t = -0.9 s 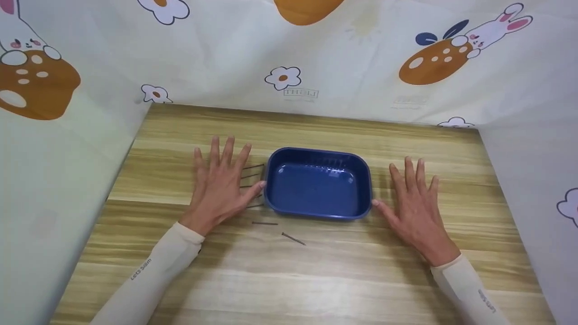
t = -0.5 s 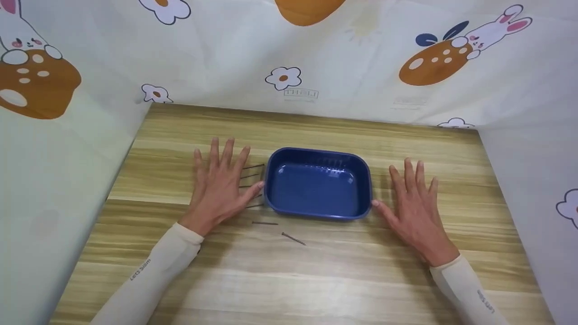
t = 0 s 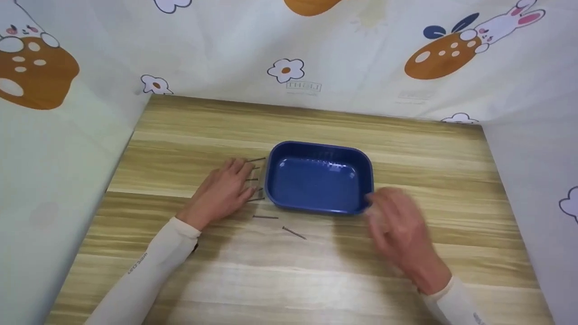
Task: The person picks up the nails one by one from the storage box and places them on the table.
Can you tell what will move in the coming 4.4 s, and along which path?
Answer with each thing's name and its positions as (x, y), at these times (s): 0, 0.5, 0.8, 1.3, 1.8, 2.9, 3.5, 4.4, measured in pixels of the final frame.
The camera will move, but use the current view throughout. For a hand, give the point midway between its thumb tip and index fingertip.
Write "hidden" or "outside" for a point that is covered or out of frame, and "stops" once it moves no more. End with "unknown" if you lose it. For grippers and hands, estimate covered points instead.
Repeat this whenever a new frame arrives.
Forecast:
bunch of metal nails: (254, 178) (260, 189) (262, 210) (259, 237) (266, 238) (307, 186) (313, 191) (313, 191)
metal nail: (294, 232) (291, 232) (282, 240) hidden hidden (331, 190) hidden hidden
metal nail: (266, 217) (266, 217) (267, 230) hidden hidden hidden hidden hidden
left hand: (250, 178) (258, 186) (259, 212) (255, 237) (244, 241) (298, 190) (303, 206) (282, 169)
right hand: (362, 208) (299, 239) (290, 233) (270, 226) (282, 236) (340, 195) (322, 242) (347, 211)

